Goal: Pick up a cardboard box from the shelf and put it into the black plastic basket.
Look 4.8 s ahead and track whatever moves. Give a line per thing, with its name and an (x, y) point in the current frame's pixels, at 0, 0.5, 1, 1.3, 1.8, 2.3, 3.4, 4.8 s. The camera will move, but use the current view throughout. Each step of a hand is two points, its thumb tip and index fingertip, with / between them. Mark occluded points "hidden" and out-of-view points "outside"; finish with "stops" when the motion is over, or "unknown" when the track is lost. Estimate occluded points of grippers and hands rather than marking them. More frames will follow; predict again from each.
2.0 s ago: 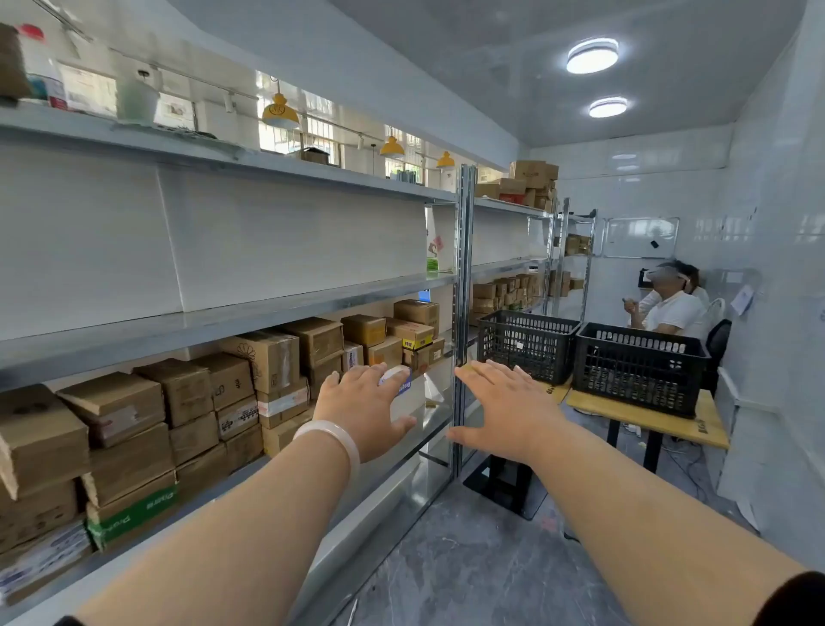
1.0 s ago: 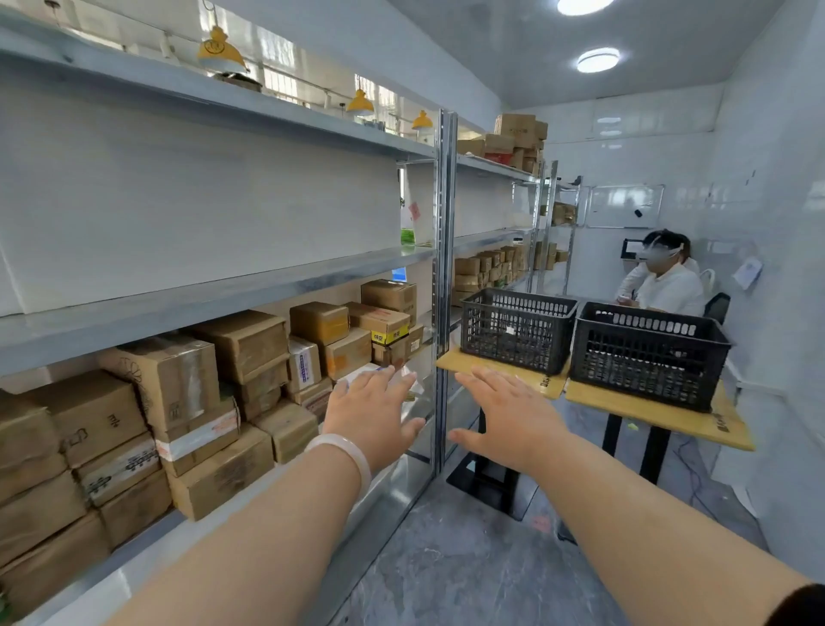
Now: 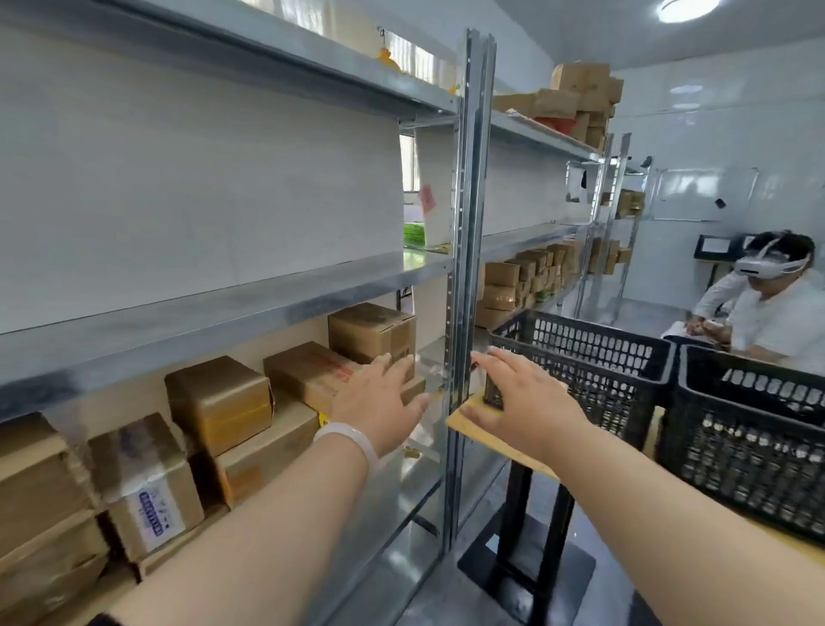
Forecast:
Procter & Gamble cardboard box: (373, 334) (373, 334) (386, 343) (393, 336) (450, 333) (444, 318) hidden hidden
left hand: (428, 390)/(410, 351) (400, 334)/(382, 317) (382, 320)/(356, 316) (395, 316)/(370, 310) (463, 325)/(424, 318) (465, 311)/(411, 304) unknown
right hand: (459, 403)/(472, 345) (421, 356)/(425, 325) (395, 309)/(403, 299) (410, 315)/(412, 312) (471, 317)/(471, 303) (478, 300)/(476, 289) unknown

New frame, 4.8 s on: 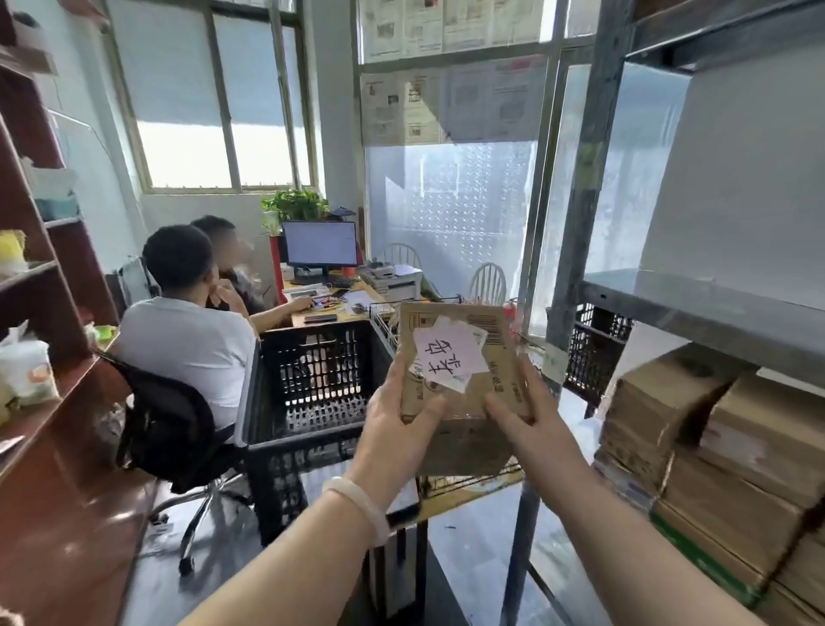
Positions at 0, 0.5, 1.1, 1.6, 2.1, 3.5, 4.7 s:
Procter & Gamble cardboard box: (458, 381) (430, 326) (435, 322) (404, 370) (412, 370) stops
left hand: (442, 392)/(410, 343) (412, 320)/(392, 292) (408, 297)/(390, 285) (388, 316)/(382, 308) (400, 329)/(393, 312) unknown
right hand: (486, 389)/(519, 345) (438, 318)/(447, 293) (448, 300)/(447, 287) (414, 352)/(414, 342) (410, 349)/(417, 327) unknown

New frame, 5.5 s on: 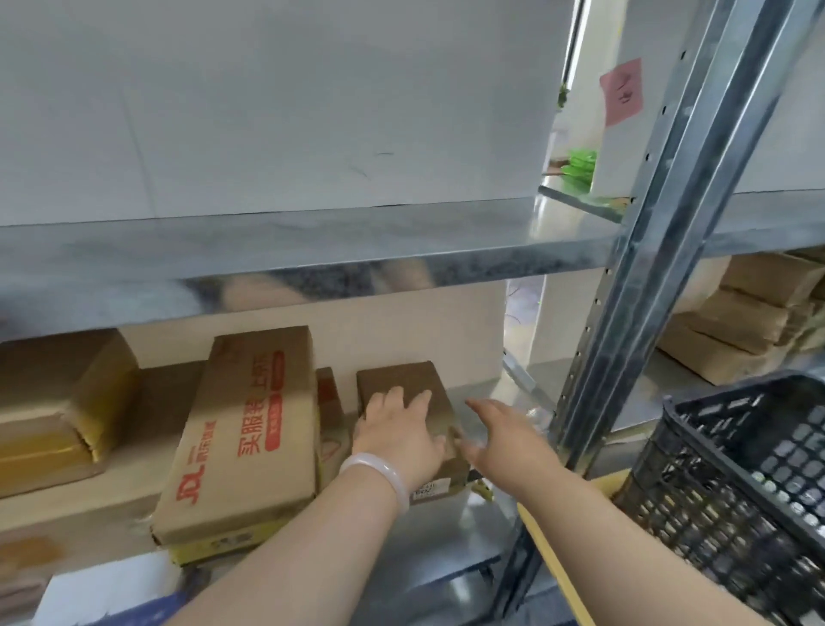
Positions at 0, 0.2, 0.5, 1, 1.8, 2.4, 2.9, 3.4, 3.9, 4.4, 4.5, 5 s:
plain flat taped cardboard box: (412, 423) (415, 421) (415, 421) (469, 405) hidden hidden hidden hidden hidden hidden hidden hidden
left hand: (442, 430)/(426, 384) (428, 441)/(408, 400) (425, 439)/(399, 401) (470, 434)/(436, 388) unknown
right hand: (452, 434)/(468, 392) (438, 436)/(460, 392) (433, 432)/(444, 416) (531, 416)/(515, 402) unknown

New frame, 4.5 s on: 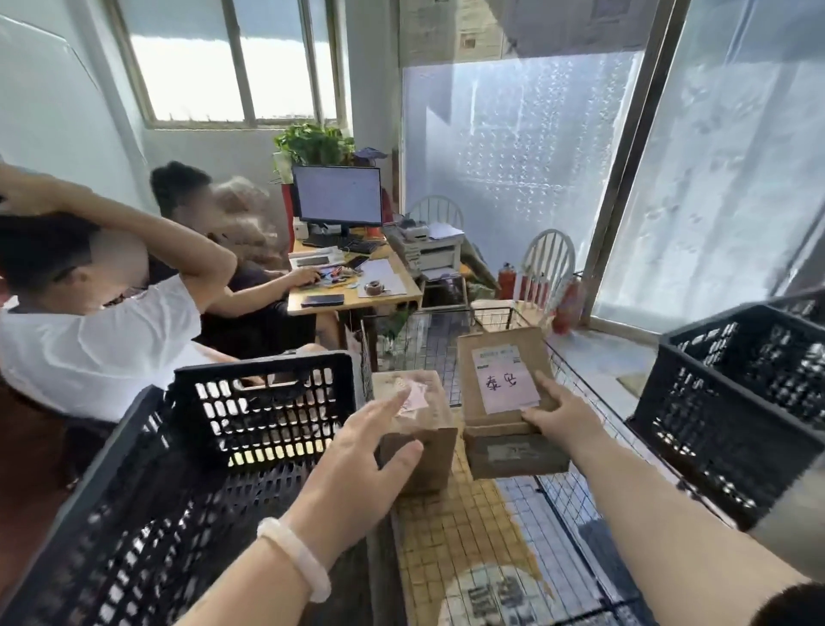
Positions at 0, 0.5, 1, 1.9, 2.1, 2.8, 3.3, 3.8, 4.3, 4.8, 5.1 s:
plain flat taped cardboard box: (511, 401) (486, 409) (470, 414) (464, 423) stops
left hand: (419, 440)/(410, 380) (431, 401)/(433, 358) (435, 397)/(438, 358) (480, 498)/(484, 423) outside/(633, 594) unknown
right hand: (521, 410)/(533, 369) (504, 411)/(513, 385) (477, 423)/(494, 404) (498, 519)/(552, 442) outside unknown

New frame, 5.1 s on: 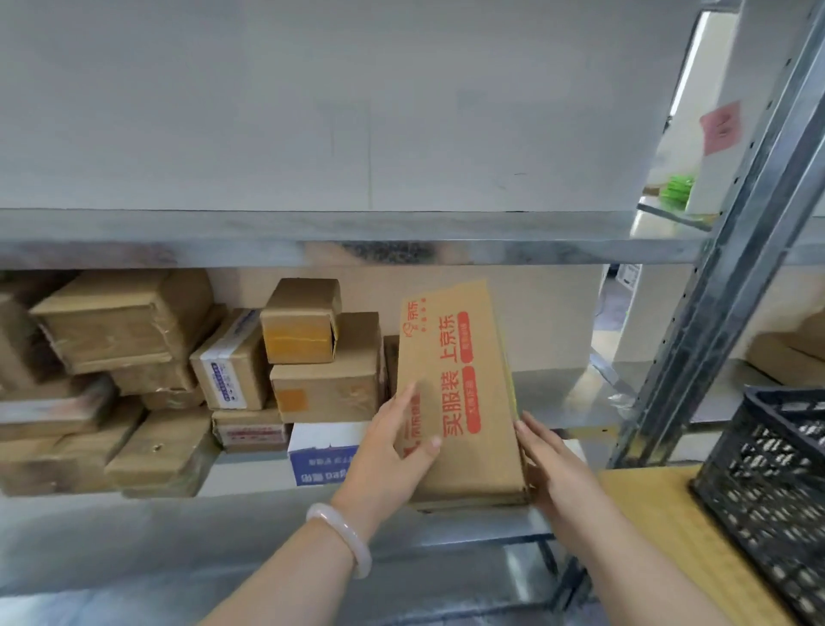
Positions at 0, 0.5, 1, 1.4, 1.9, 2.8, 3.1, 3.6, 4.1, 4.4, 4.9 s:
JD cardboard box with yellow tape: (458, 394) (303, 422) outside hidden outside hidden outside outside outside outside hidden
left hand: (436, 438)/(415, 380) (274, 502)/(257, 408) outside unknown
right hand: (508, 425)/(513, 407) (378, 451)/(389, 397) outside unknown

